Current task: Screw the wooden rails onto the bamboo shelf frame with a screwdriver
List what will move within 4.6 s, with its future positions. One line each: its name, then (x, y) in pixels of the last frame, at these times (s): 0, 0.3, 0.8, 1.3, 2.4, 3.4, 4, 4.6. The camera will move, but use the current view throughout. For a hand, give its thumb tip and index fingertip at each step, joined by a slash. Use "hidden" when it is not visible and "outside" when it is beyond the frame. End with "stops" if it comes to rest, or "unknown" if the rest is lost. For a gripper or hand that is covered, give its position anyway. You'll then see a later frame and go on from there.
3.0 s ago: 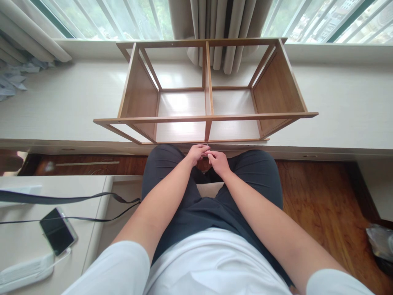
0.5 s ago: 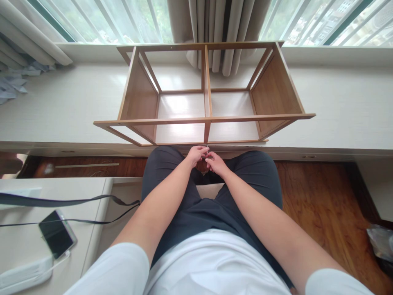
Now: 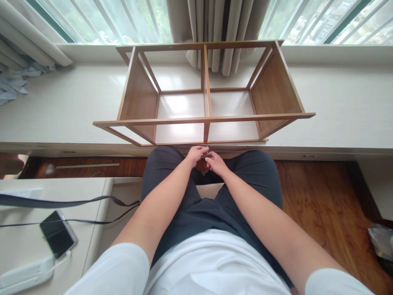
left hand: (211, 148)/(208, 151) (210, 148)/(208, 150) (210, 148)/(209, 150) (210, 148)/(209, 151) (205, 146)/(207, 152) (202, 147)/(204, 151) stops

